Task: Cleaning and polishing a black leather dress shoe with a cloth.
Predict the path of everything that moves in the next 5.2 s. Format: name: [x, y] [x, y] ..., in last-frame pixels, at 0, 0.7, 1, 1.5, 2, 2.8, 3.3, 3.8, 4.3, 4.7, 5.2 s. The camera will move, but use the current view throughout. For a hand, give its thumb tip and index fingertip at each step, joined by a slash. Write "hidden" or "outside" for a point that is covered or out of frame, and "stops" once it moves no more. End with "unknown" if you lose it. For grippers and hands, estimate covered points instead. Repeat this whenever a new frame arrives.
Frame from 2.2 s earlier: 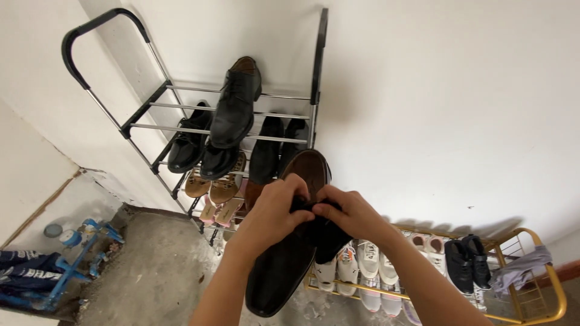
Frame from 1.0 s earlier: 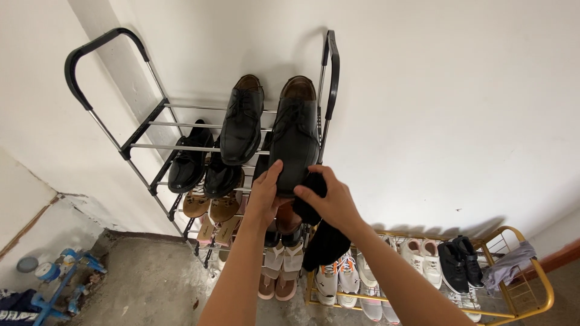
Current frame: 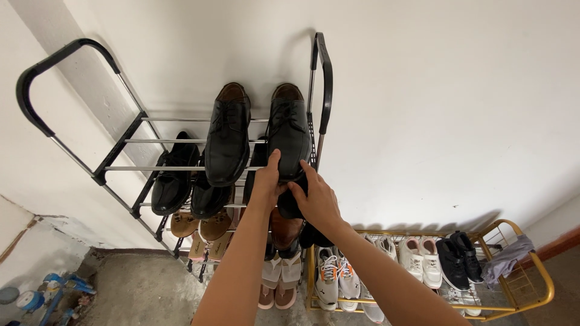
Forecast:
black dress shoe with brown lining: [288, 132] [290, 132] [275, 121] stops
black cloth: [301, 210] [311, 213] [327, 220] [320, 235] [340, 234] [334, 194] [334, 192] [328, 204] [314, 213] [313, 232] [324, 247]
black dress shoe with dark lining: [305, 184] [305, 184] [305, 184] [305, 184] [305, 184] [305, 184] [305, 184] [261, 108] [202, 116] [147, 143] [230, 237]
left hand: [277, 150]/[289, 162] [269, 166]/[286, 182] [303, 198]/[314, 209] [322, 214]/[321, 204] [298, 209]/[302, 205] [289, 186]/[285, 179] [292, 184]/[290, 180] [291, 176]/[292, 171] [281, 184]/[282, 171] [274, 192]/[270, 180] [293, 239]/[282, 227]
right hand: [291, 184]/[303, 161] [303, 183]/[310, 168] [331, 195]/[327, 183] [323, 243]/[339, 201] [337, 210]/[339, 200] [345, 173]/[335, 171] [347, 171]/[339, 174] [345, 186]/[337, 188] [336, 193]/[326, 195] [332, 212]/[324, 212] [338, 226]/[334, 225]

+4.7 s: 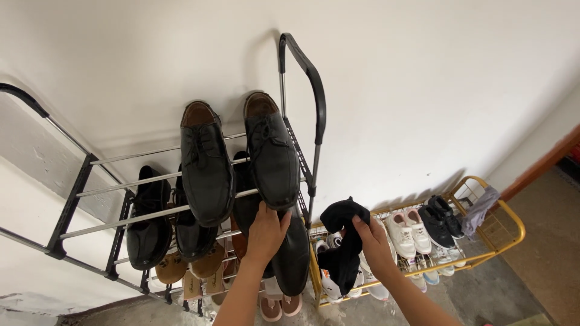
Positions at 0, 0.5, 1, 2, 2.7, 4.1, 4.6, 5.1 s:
black cloth: [343, 243] [362, 255] [437, 224] [455, 222] [440, 235] [398, 252] [454, 261] [538, 228]
black dress shoe with dark lining: [291, 252] [336, 297] [412, 262] [546, 251] [502, 288] [453, 320] [498, 302] outside
left hand: [289, 213]/[280, 201] [329, 257]/[314, 248] [364, 231]/[345, 241] [407, 242]/[408, 231] [415, 264]/[419, 266] [382, 278]/[385, 271] [416, 274]/[414, 268] [502, 252]/[495, 236]
right hand: [358, 218]/[347, 219] [370, 230]/[363, 230] [444, 214]/[439, 206] [463, 221]/[460, 205] [445, 223]/[431, 205] [399, 258]/[391, 237] [450, 244]/[450, 219] [535, 211]/[539, 189]

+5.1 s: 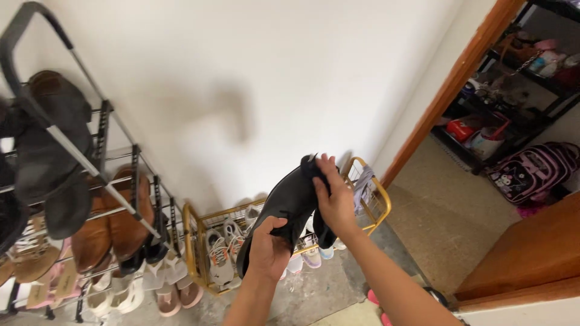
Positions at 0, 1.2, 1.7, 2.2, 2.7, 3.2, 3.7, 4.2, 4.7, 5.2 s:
black cloth: [318, 195] [273, 197] [226, 208] [267, 195] [208, 216] [225, 199] [200, 205] [259, 192] [164, 232] [166, 232]
black dress shoe with dark lining: [285, 208] [236, 221] [211, 235] [216, 230] [203, 242] [197, 245] [194, 246] [193, 240] [204, 241] [205, 244]
left hand: [285, 218]/[290, 206] [266, 225]/[267, 228] [243, 231]/[248, 229] [244, 236]/[249, 237] [246, 235]/[248, 227] [239, 241]/[242, 237] [237, 239]/[235, 231] [227, 242]/[231, 243] [226, 226]/[224, 212] [249, 233]/[236, 212]
right hand: [317, 180]/[319, 160] [272, 188]/[276, 175] [225, 223]/[221, 215] [266, 165]/[268, 161] [207, 232]/[203, 224] [198, 232]/[195, 223] [191, 233]/[189, 223] [253, 171]/[255, 167] [164, 246]/[154, 236] [173, 242]/[164, 231]

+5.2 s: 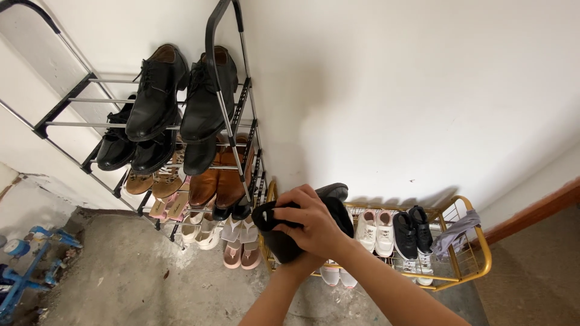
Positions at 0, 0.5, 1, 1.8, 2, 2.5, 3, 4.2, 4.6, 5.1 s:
black cloth: [276, 217] [327, 186] [348, 213] [346, 209] [348, 186] [334, 223] [333, 183] [347, 217] [385, 182] [335, 146]
black dress shoe with dark lining: [292, 234] [285, 220] [292, 213] [315, 204] [319, 204] [309, 204] [313, 210] [319, 202] [330, 204] [310, 204]
left hand: [337, 243]/[329, 216] [323, 228]/[308, 208] [316, 232]/[312, 220] [278, 201]/[297, 197] [281, 198]/[314, 200] [298, 200]/[312, 195] [295, 201]/[314, 198] [317, 219]/[316, 212] [321, 233]/[315, 219] [308, 211]/[306, 198]
right hand: [279, 228]/[276, 216] [307, 207]/[309, 190] [361, 171]/[364, 160] [364, 162]/[365, 152] [346, 166]/[358, 154] [325, 181]/[329, 170] [327, 164]/[333, 157] [350, 137]/[354, 126] [347, 146]/[339, 151] [340, 156]/[340, 137]

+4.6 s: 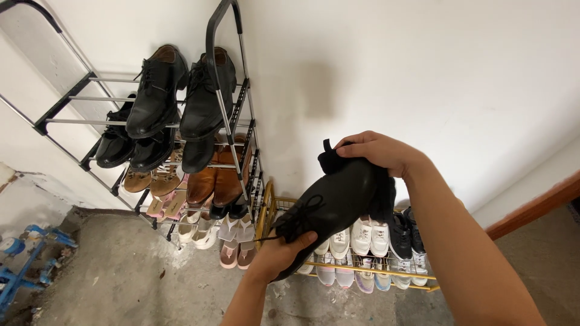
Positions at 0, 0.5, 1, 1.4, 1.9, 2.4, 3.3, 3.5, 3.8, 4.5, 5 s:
black cloth: [377, 186] [328, 151] [317, 188] [338, 253] [321, 197] [334, 220] [324, 190] [339, 207] [333, 193] [352, 212] [342, 191]
black dress shoe with dark lining: [324, 208] [305, 208] [305, 190] [288, 179] [292, 150] [306, 154] [322, 201] [313, 217] [316, 208] [304, 209] [299, 219]
left hand: [317, 237]/[310, 224] [303, 215]/[301, 203] [294, 188]/[305, 185] [274, 178]/[291, 174] [289, 161]/[305, 159] [290, 170]/[306, 159] [305, 192]/[321, 202] [318, 203]/[318, 221] [312, 200]/[316, 223] [301, 208]/[308, 214] [318, 213]/[320, 230]
right hand: [340, 151]/[332, 156] [333, 161]/[333, 142] [325, 199]/[324, 171] [345, 218]/[342, 205] [315, 216]/[317, 192] [365, 198]/[323, 185] [321, 208]/[319, 190] [339, 189]/[334, 187] [340, 194]/[355, 187] [361, 185]/[368, 183] [326, 202]/[317, 188]

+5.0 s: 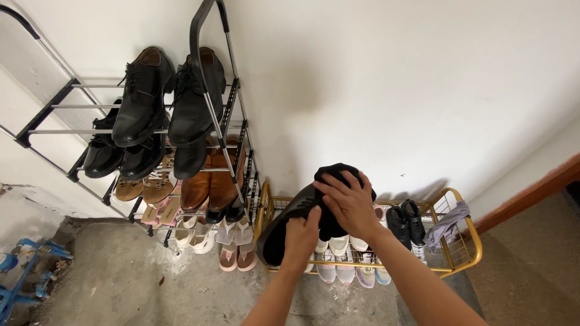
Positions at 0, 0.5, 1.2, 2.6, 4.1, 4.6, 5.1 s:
black cloth: [341, 186] [350, 171] [353, 163] [353, 172] [332, 186] [344, 172] [329, 194]
black dress shoe with dark lining: [297, 216] [302, 209] [309, 203] [304, 212] [284, 224] [294, 221] [298, 189]
left hand: [317, 208]/[320, 225] [325, 217]/[323, 230] [328, 213]/[321, 233] [329, 234]/[333, 237] [338, 236]/[334, 217] [330, 234]/[324, 213] [321, 207]/[320, 201]
right hand: [324, 197]/[315, 183] [350, 156]/[363, 149] [351, 150]/[362, 142] [345, 151]/[353, 146] [293, 218]/[293, 204] [334, 172]/[338, 159] [343, 172]/[321, 174]

